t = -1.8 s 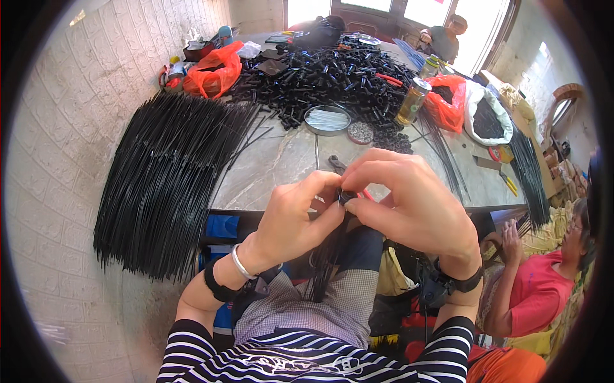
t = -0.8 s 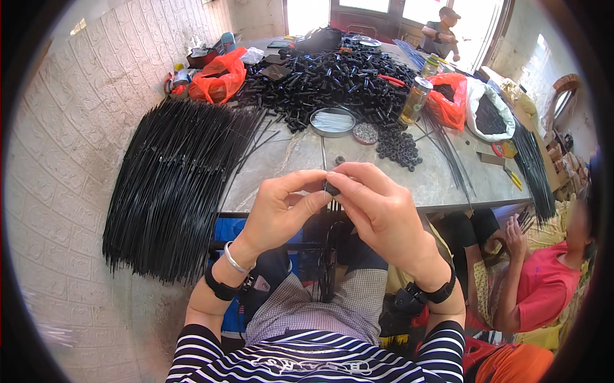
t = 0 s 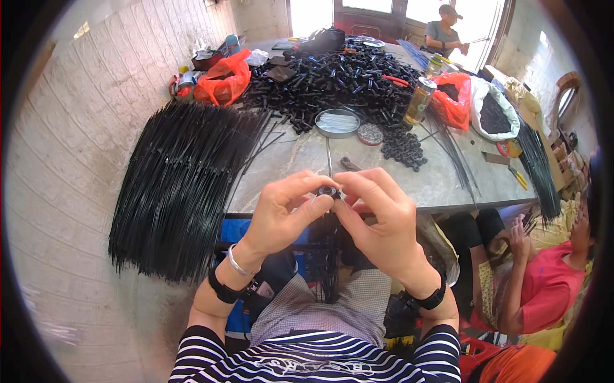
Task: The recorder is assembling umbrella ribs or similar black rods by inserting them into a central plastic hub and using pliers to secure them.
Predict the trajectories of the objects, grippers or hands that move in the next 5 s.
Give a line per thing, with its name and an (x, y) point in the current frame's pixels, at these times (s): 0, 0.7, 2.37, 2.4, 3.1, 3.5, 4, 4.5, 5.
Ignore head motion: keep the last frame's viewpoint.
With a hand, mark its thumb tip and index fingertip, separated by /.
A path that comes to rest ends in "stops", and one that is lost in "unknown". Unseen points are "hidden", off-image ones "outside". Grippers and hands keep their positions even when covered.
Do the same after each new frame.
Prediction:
black umbrella rib bundle with plastic hub: (329, 239) (333, 244) (330, 238) (330, 238) (334, 248) (329, 248) (324, 249) (323, 239) (347, 246)
left hand: (327, 202)/(334, 185) (324, 216)/(334, 198) (321, 209)/(325, 178) (323, 209)/(325, 176) (341, 219)/(343, 193) (331, 209)/(340, 189) (326, 212)/(335, 191) (317, 194)/(335, 183) (351, 226)/(358, 196)
right hand: (341, 203)/(340, 183) (337, 222)/(344, 210) (335, 212)/(343, 199) (335, 214)/(342, 198) (336, 225)/(336, 214) (327, 220)/(334, 214) (316, 215)/(340, 200) (319, 224)/(328, 214) (360, 228)/(357, 222)

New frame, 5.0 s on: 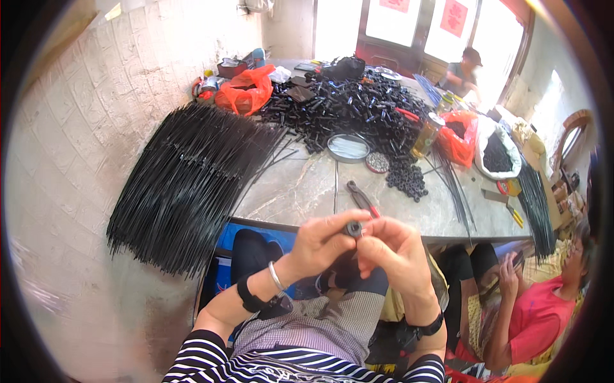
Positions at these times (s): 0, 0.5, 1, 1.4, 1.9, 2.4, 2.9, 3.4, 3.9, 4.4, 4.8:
black umbrella rib bundle with plastic hub: (347, 257) (344, 260) (303, 249) (282, 238) (292, 238) (292, 242) (298, 248) stops
red-handled pliers: (364, 200) (364, 200) (369, 206) (355, 234) (324, 274) (325, 274) (334, 275) (329, 279) (332, 277) (333, 273) (333, 271)
left hand: (353, 239)/(363, 213) (348, 266)/(359, 244) (296, 232)/(318, 233) (262, 211)/(296, 223) (277, 217)/(310, 230) (279, 220)/(314, 235) (293, 226)/(316, 244) (293, 228)/(313, 247) (295, 228)/(314, 244) (301, 229)/(317, 246) (296, 228)/(316, 243)
right hand: (362, 240)/(359, 236) (352, 270)/(360, 265) (368, 217)/(385, 202) (363, 243)/(355, 246) (350, 284)/(329, 284) (354, 285)/(333, 290) (350, 305)/(350, 307) (347, 319)/(334, 306) (345, 296)/(346, 286) (343, 302)/(346, 278) (350, 288)/(350, 277)

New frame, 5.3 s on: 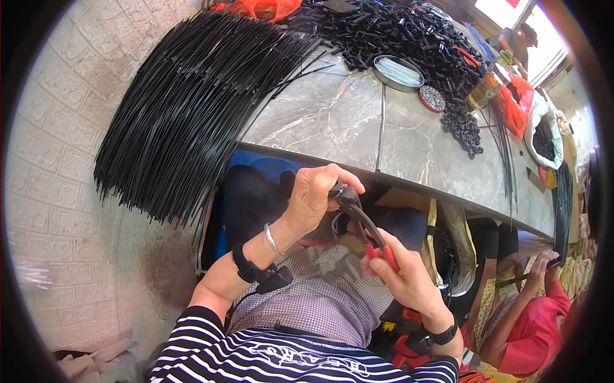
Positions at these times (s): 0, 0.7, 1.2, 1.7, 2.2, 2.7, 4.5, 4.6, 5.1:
black umbrella rib bundle with plastic hub: (335, 192) (331, 194) (332, 195) (316, 177) (316, 175) (329, 178) (326, 205) stops
red-handled pliers: (372, 239) (372, 243) (372, 243) (359, 253) (418, 152) stops
left hand: (334, 164)/(356, 191) (330, 165)/(352, 191) (329, 166)/(353, 193) (298, 140)/(344, 165) (303, 162)/(320, 168) (323, 175)/(339, 179) (321, 204)/(341, 187) (325, 209)/(344, 188) (327, 207)/(346, 186)
right hand: (371, 263)/(371, 230) (377, 269)/(367, 254) (370, 262)/(372, 263) (367, 273)/(362, 264) (421, 169)/(427, 149) (435, 109)/(437, 110) (345, 207)/(341, 199) (346, 207)/(342, 199) (349, 205)/(345, 197)

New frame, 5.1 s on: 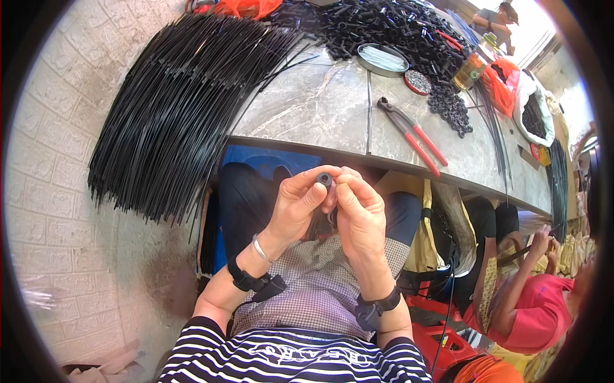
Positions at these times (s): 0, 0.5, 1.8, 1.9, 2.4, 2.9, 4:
black umbrella rib bundle with plastic hub: (323, 190) (320, 189) (323, 189) (320, 190) (301, 181) (300, 178) (303, 183)
red-handled pliers: (412, 134) (412, 134) (412, 134) (412, 134) (409, 130) (344, 225) (354, 231)
left hand: (320, 190)/(338, 169) (316, 190)/(333, 169) (320, 190)/(342, 172) (316, 185)/(339, 170) (291, 149)/(321, 171) (295, 146)/(328, 164) (296, 153)/(330, 173)

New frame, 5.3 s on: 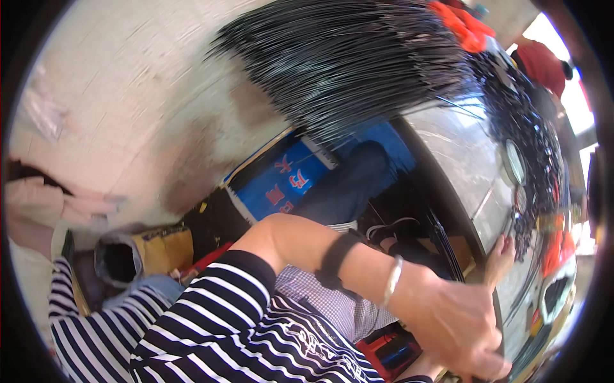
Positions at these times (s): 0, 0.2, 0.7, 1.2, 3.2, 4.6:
black umbrella rib bundle with plastic hub: (443, 247) (423, 255) (353, 240) (266, 159) hidden hidden
left hand: (464, 374)/(488, 358) outside (414, 340)/(435, 320) (314, 175)/(306, 151) (225, 212)/(223, 210) (392, 174)/(394, 146)
right hand: (503, 236)/(510, 235) (501, 233)/(507, 231) (502, 235)/(509, 233) (501, 237)/(507, 234) (496, 236)/(502, 232) (420, 182)/(410, 175)

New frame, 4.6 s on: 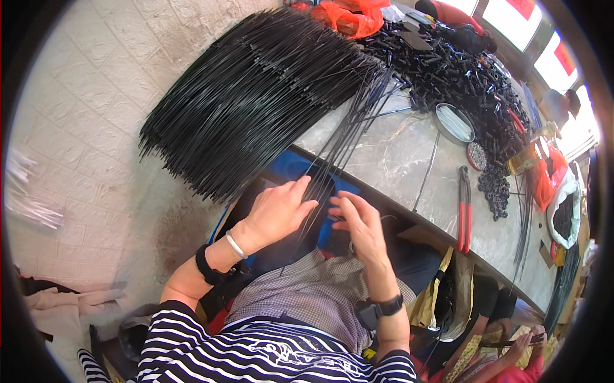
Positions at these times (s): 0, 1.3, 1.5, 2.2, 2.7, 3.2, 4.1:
bunch of loose black umbrella ribs: (338, 153) (341, 161) (342, 162) (342, 163) (345, 162) (345, 163) (342, 148)
left hand: (312, 204)/(306, 178) (303, 202)/(299, 185) (301, 199)/(298, 184) (305, 179)/(299, 163) (312, 183)/(308, 173) (321, 201)/(325, 189) (326, 145)/(321, 142)
right hand: (343, 200)/(338, 194) (332, 190)/(328, 189) (334, 190)/(330, 188) (334, 189)/(329, 189) (337, 187)/(331, 189) (340, 177)/(332, 187) (314, 167)/(312, 171)

